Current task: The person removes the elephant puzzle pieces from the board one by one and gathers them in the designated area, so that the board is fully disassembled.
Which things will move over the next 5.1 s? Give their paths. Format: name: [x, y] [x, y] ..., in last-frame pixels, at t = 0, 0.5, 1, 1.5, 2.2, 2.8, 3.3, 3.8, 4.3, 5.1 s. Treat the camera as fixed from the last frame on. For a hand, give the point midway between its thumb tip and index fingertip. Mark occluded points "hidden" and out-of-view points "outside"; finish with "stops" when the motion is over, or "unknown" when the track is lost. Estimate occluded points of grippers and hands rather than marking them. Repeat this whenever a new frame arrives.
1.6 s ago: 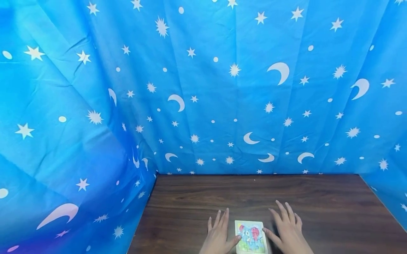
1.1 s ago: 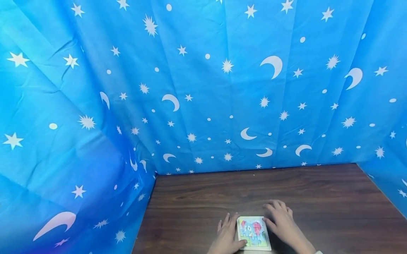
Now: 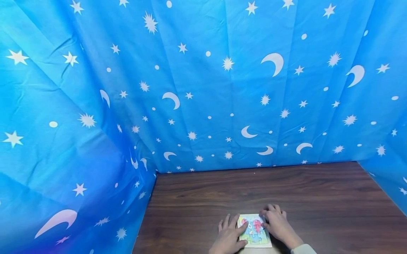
pale blue and red corner puzzle piece: [259, 222] [259, 222] [260, 221] [259, 220] [265, 218] [279, 217] [283, 218] [298, 219] [304, 218] [305, 217]
left hand: [251, 231] [250, 230] [251, 230] [251, 231] [251, 231] [250, 230] [246, 224] stops
right hand: [263, 220] [264, 219] [265, 219] [262, 218] [270, 217] [285, 218] [289, 219] [302, 220] [309, 218] [292, 209]

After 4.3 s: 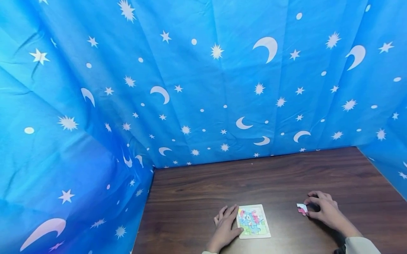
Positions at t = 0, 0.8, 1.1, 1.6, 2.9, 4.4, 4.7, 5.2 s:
blue and pink edge puzzle piece: [251, 212] [251, 212] [251, 212] [251, 212] [250, 212] [255, 198] [262, 199] [282, 203]
right hand: [307, 208] [290, 200] [269, 203] [258, 211] [256, 211] [260, 197] [268, 199] [288, 203]

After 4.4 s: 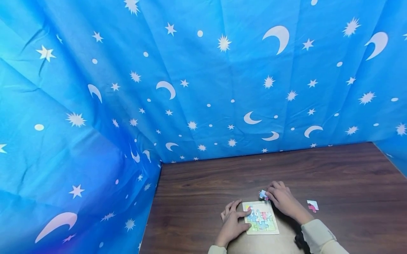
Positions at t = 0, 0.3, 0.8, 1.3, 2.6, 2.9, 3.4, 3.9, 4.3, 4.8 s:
blue and pink edge puzzle piece: [263, 195] [271, 197] [291, 201] [297, 206] hidden [296, 204] stops
yellow and red corner puzzle piece: [249, 208] [249, 208] [249, 208] [249, 208] [249, 208] [249, 208] [249, 208] [251, 209] [255, 202] [264, 201]
right hand: [269, 194] [277, 196] [298, 201] [303, 203] [270, 201] [256, 207] [255, 212] [256, 211] [261, 205] [270, 203]

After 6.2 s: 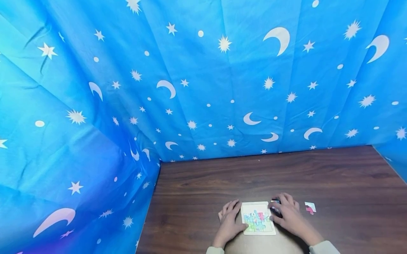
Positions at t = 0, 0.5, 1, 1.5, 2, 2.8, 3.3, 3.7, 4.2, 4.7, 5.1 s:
red and blue edge puzzle piece: [263, 216] [263, 216] [263, 217] [263, 216] [263, 215] [282, 208] [305, 217] [313, 220] stops
left hand: [247, 213] [251, 219] [252, 221] [252, 221] [253, 221] [253, 221] [253, 221] [252, 222] [252, 222] [251, 220] [249, 218]
right hand: [272, 212] [269, 218] [269, 217] [268, 217] [270, 213] [291, 207] [313, 215] [319, 216] [320, 217] [303, 204] [277, 200]

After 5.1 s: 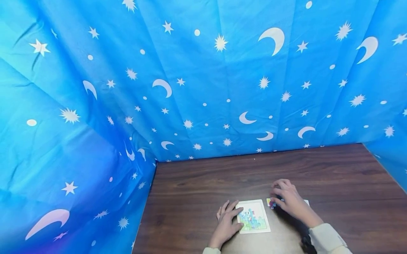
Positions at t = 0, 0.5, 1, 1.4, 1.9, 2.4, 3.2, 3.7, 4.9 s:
blue elephant face puzzle piece: [251, 215] [251, 215] [251, 215] [251, 215] [252, 214] [251, 213] [251, 210] [268, 207] [288, 219]
right hand: [273, 197] [256, 206] [254, 213] [255, 213] [255, 212] [256, 212] [256, 208] [274, 205] [293, 219]

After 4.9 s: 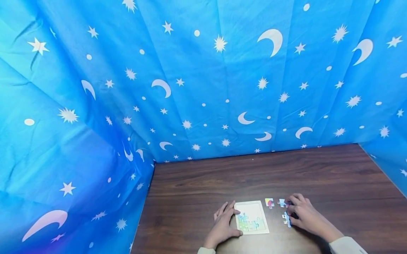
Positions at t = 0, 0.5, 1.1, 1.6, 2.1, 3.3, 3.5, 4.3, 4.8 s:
green and blue edge puzzle piece: [242, 219] [242, 219] [242, 219] [242, 219] [242, 219] [241, 217] [241, 216] [240, 214] [251, 209]
left hand: [244, 224] [244, 223] [243, 219] [242, 219] [243, 219] [242, 215] stops
right hand: [292, 219] [290, 214] [263, 209] [249, 217] [250, 217] [249, 215] [248, 214] [240, 212] [248, 205]

